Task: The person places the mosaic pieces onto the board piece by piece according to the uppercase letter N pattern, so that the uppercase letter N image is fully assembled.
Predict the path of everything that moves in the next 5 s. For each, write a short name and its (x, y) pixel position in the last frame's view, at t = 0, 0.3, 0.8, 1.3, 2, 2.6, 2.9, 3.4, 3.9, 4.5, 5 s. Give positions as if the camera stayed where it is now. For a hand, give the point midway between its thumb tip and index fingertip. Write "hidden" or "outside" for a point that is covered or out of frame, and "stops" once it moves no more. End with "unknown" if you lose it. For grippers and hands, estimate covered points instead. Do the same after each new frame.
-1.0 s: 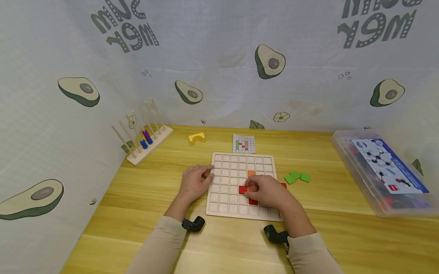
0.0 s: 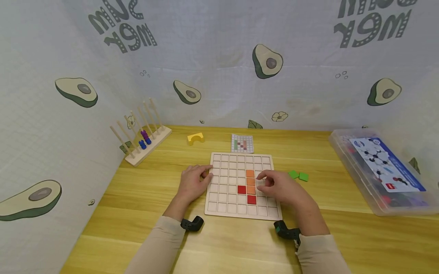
red square mosaic tile: (281, 185) (281, 185) (281, 185) (281, 185) (281, 186) (281, 186) (282, 186) (282, 183) (267, 183) (249, 184) (236, 183)
right hand: (266, 186) (277, 184) (291, 185) (293, 187) (292, 188) (292, 189) (293, 190) (292, 186) (277, 188) (259, 189) (246, 186)

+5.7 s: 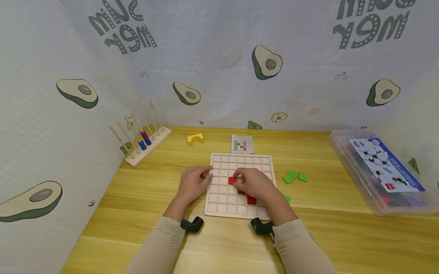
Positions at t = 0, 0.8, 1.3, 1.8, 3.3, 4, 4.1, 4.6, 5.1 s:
green square mosaic tile: (288, 179) (288, 179) (288, 179) hidden (287, 179) (287, 180) (287, 180) (285, 178) (267, 178)
right hand: (243, 183) (242, 183) (251, 180) (268, 183) (296, 181) (295, 182) (295, 183) (293, 182) (274, 182)

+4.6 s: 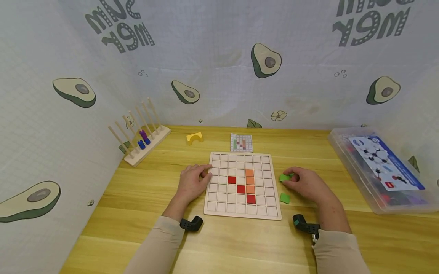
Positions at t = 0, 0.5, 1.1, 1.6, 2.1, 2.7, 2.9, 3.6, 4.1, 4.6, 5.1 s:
green square mosaic tile: (284, 177) (267, 178) (240, 177) (226, 173) (223, 171) stops
right hand: (292, 181) (273, 181) (247, 181) (233, 176) (230, 172) (231, 171) (234, 170) (259, 175) (287, 170) (302, 173) (304, 176)

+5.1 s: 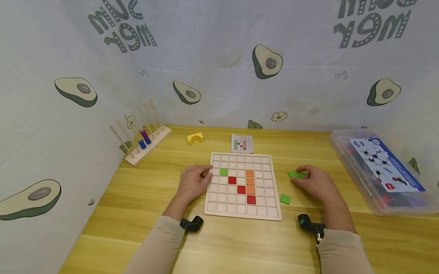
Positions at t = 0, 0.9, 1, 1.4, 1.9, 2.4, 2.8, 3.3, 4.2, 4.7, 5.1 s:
green square mosaic tile: (293, 174) (292, 174) (292, 175) (292, 173) (284, 171) (268, 172) (252, 176) (236, 180) (224, 179) stops
right hand: (304, 177) (304, 178) (304, 178) (303, 176) (294, 174) (278, 176) (262, 179) (246, 182) (232, 181) stops

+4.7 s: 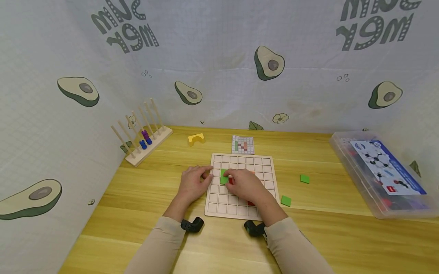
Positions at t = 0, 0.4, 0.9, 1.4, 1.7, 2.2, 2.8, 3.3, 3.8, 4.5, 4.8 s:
right hand: (233, 181) (232, 181) (244, 181) (263, 181) (276, 178) (299, 176) (315, 179) (316, 181) (316, 181) (313, 179) (309, 178)

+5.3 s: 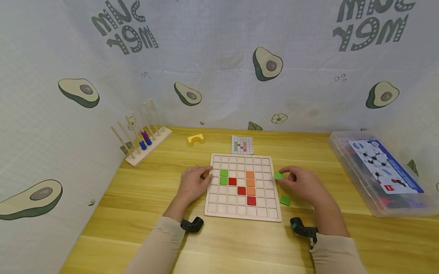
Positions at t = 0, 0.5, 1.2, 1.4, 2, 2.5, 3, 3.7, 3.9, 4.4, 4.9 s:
green square mosaic tile: (279, 176) (264, 181) (246, 187) (241, 188) (228, 191) (224, 190) stops
right hand: (288, 179) (274, 184) (255, 191) (251, 192) (237, 194) (232, 193) (231, 191) (230, 192) (231, 191) (247, 194) (274, 200)

